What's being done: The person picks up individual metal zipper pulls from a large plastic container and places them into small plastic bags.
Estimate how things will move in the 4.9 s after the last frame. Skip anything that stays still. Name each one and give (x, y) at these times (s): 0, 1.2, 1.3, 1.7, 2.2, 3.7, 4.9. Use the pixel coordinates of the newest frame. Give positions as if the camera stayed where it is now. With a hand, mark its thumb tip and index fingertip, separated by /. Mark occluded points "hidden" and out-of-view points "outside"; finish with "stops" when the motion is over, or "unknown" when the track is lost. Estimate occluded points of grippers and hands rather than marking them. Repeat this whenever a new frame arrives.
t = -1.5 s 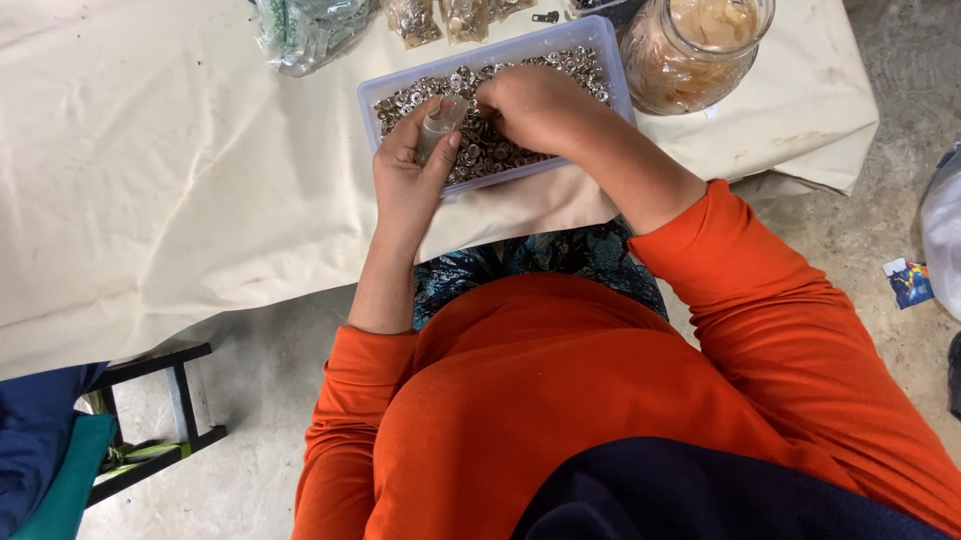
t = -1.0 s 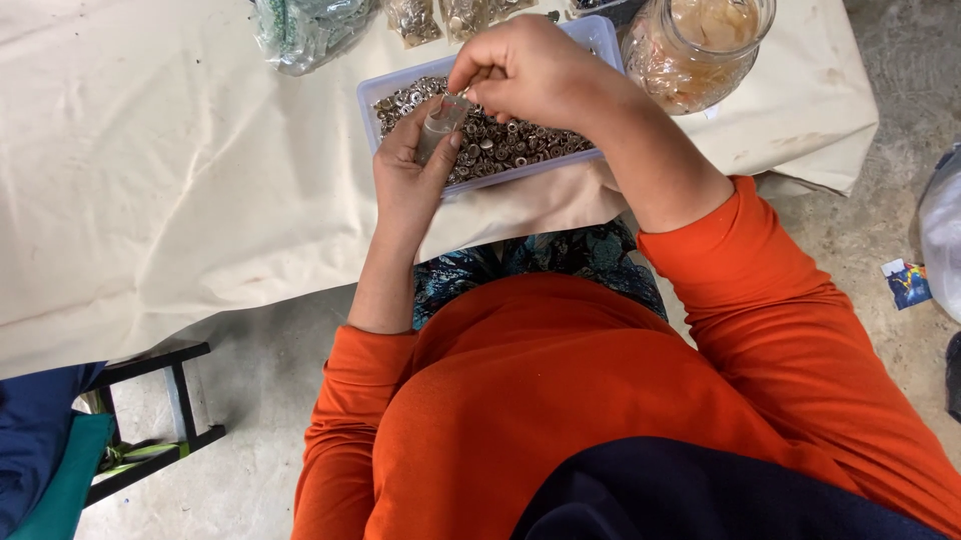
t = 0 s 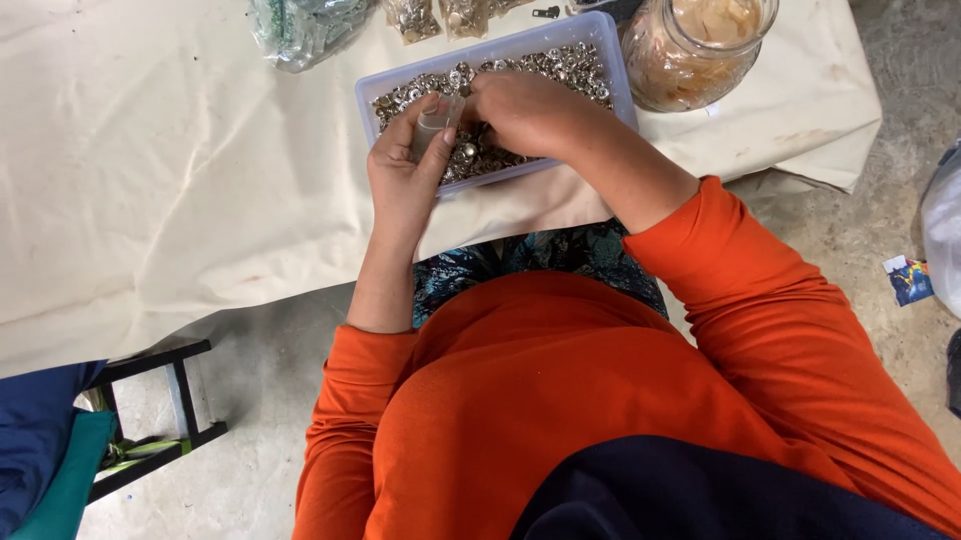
small clear plastic bag: (435, 125) (440, 131) (440, 131) (437, 129) (435, 127) (429, 133) (406, 2)
left hand: (450, 132)/(435, 99) (462, 140)/(431, 86) (462, 140)/(432, 85) (462, 145)/(427, 90) (454, 142)/(439, 103) (452, 160)/(440, 106) (324, 187)/(273, 155)
right hand: (491, 138)/(465, 132) (449, 102)/(437, 100) (449, 103)/(433, 101) (476, 122)/(462, 129) (513, 146)/(499, 113) (440, 106)/(431, 100) outside

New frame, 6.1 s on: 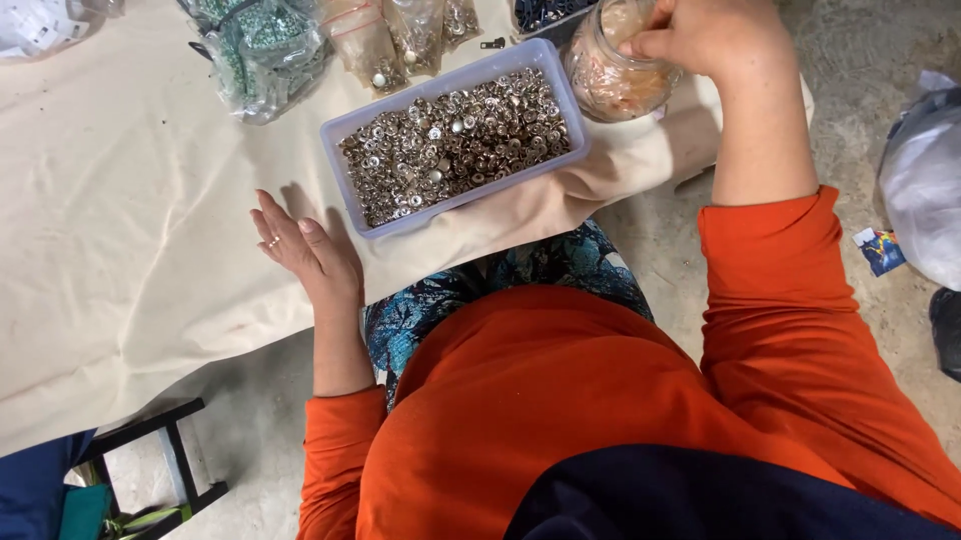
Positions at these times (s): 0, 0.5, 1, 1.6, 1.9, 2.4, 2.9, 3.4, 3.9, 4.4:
small clear plastic bag: hidden hidden hidden (427, 206) (438, 227) (464, 277) (440, 279) (386, 233) (375, 183) (406, 159)
left hand: (302, 223)/(260, 193) (305, 221)/(261, 194) (357, 218)/(315, 165) (422, 208)/(428, 201) (458, 225)/(450, 230) (473, 294)/(486, 248) (470, 282)/(479, 246) (382, 245)/(378, 194) (386, 190)/(369, 150) (425, 170)/(404, 130)

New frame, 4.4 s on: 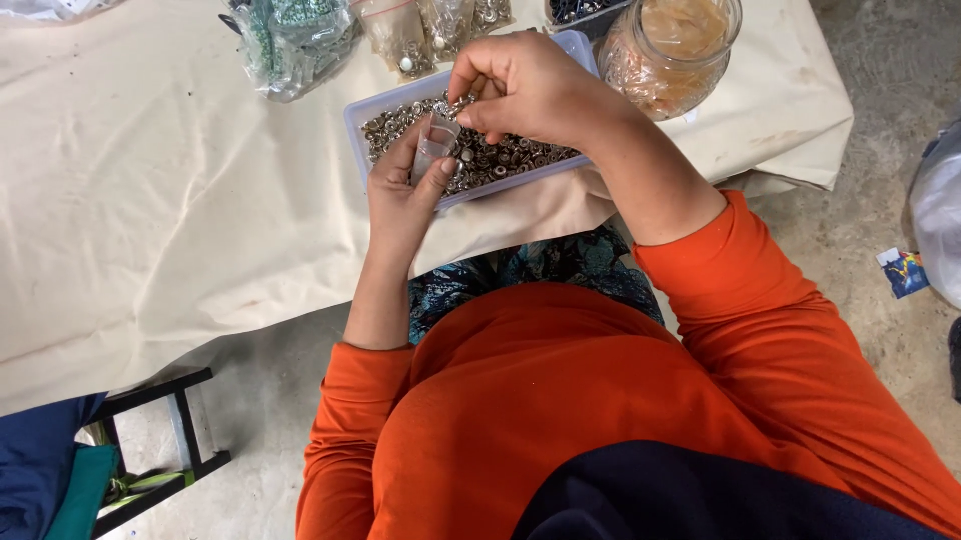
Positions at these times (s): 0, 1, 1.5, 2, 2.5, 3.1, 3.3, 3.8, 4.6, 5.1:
right hand: (458, 120)/(454, 104) (448, 130)/(435, 119) (446, 117)/(433, 111) (439, 121)/(425, 114) (442, 125)/(427, 122) (494, 158)/(478, 108) (491, 135)/(478, 124) (484, 101)/(464, 90) (448, 126)/(423, 121) (448, 118)/(427, 127)

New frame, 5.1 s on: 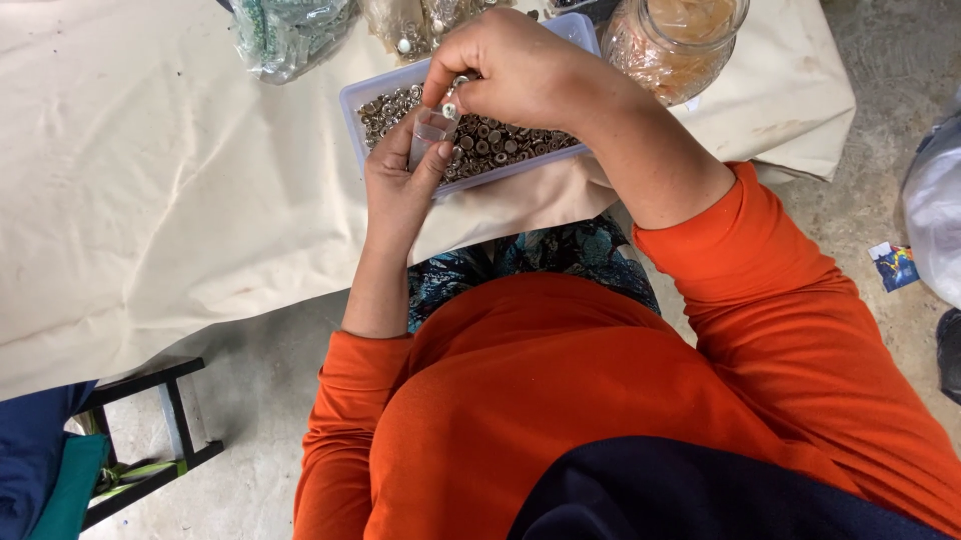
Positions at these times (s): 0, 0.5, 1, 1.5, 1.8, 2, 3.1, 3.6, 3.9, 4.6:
right hand: (450, 99)/(427, 109) (446, 97)/(422, 106) (493, 141)/(464, 117) (486, 86)/(480, 80) (482, 75)/(471, 72) (460, 81)/(442, 83) (445, 99)/(426, 101) (443, 89)/(426, 93) (438, 104)/(425, 96) (431, 101)/(430, 91)

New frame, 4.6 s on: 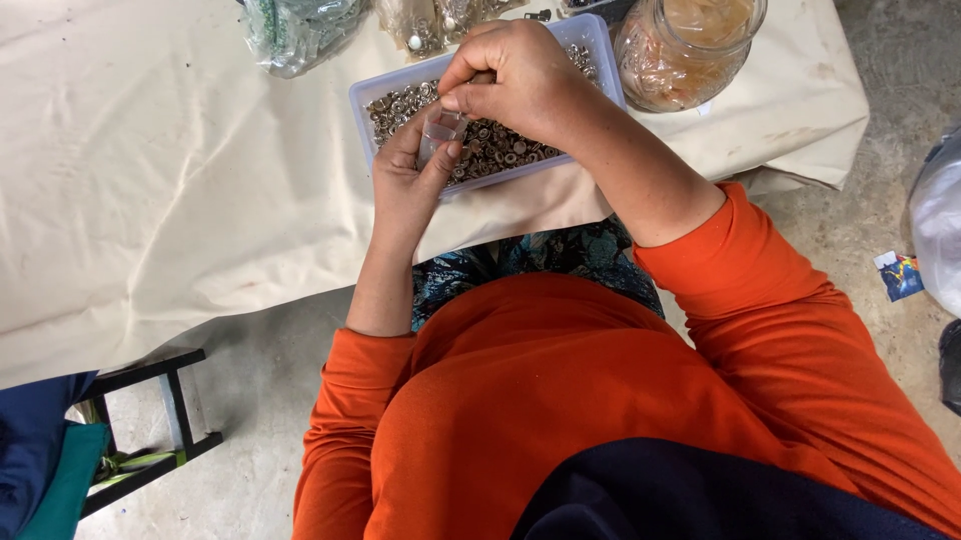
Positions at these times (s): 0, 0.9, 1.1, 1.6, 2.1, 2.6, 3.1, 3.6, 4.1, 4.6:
right hand: (441, 99)/(441, 89) (458, 95)/(435, 101) (462, 109)/(431, 122) (515, 141)/(509, 104) (497, 94)/(484, 86) (479, 85)/(465, 78) (464, 104)/(448, 99) (469, 94)/(431, 95) (455, 94)/(432, 98) (445, 102)/(427, 108)

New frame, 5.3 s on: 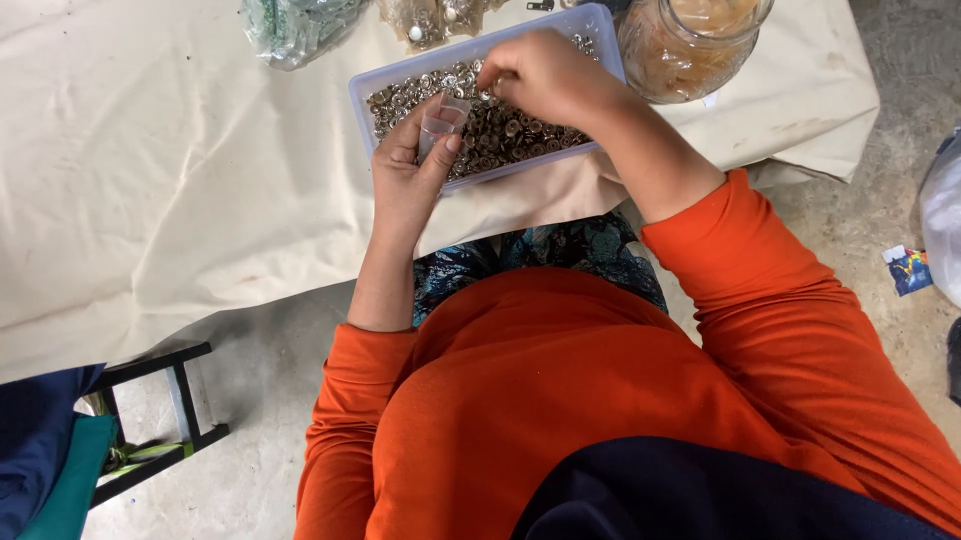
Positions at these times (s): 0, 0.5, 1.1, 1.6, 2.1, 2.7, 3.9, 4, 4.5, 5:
left hand: (458, 138)/(445, 98) (460, 137)/(447, 98) (457, 137)/(449, 96) (456, 137)/(446, 99) (456, 137)/(444, 98) (455, 138)/(445, 99) (456, 140)/(446, 104) (457, 139)/(450, 106) (432, 135)/(435, 95) (467, 160)/(466, 125)
right hand: (498, 91)/(480, 89) (458, 70)/(443, 69) (453, 89)/(433, 88) (472, 84)/(450, 83) (493, 97)/(481, 96) (490, 59)/(487, 57) (455, 101)/(437, 99) (452, 96)/(436, 97) (467, 100)/(420, 57) (441, 108)/(459, 98)

